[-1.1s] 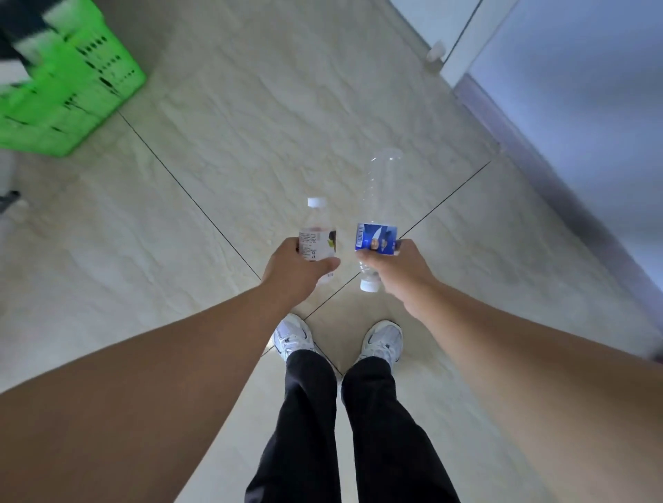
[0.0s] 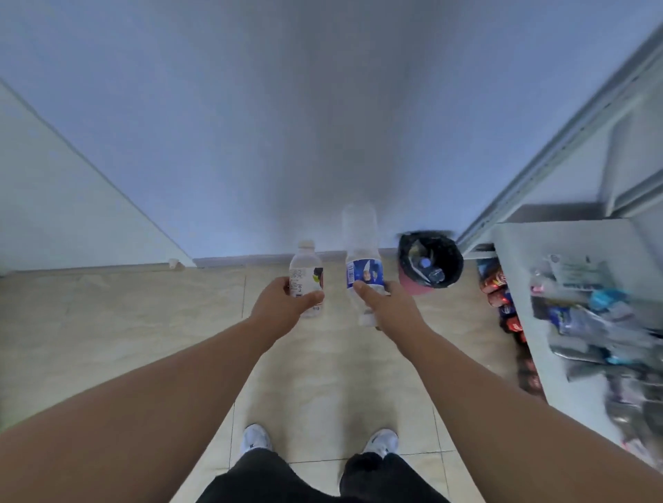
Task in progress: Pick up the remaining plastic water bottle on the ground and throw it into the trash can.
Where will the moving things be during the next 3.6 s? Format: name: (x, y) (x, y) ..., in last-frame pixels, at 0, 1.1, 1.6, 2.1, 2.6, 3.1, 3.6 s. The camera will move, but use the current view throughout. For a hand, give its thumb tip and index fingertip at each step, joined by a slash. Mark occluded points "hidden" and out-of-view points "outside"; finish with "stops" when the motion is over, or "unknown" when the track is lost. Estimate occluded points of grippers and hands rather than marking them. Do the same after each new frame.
small clear bottle with white label: (306, 278) (449, 218) (437, 236) (433, 239) (439, 236) stops
clear bottle with blue label: (364, 263) (495, 246) (462, 249) (455, 246) (451, 251) stops
left hand: (323, 292)/(308, 286) (453, 230)/(445, 231) (442, 241)/(430, 247) (430, 241)/(424, 244) (434, 248)/(427, 253) (433, 258)/(432, 257) (435, 257)/(434, 255)
right hand: (356, 281)/(365, 288) (494, 249)/(492, 266) (466, 252)/(467, 269) (455, 255)/(459, 263) (447, 260)/(457, 259) (453, 254)/(455, 250) (450, 253)/(453, 252)

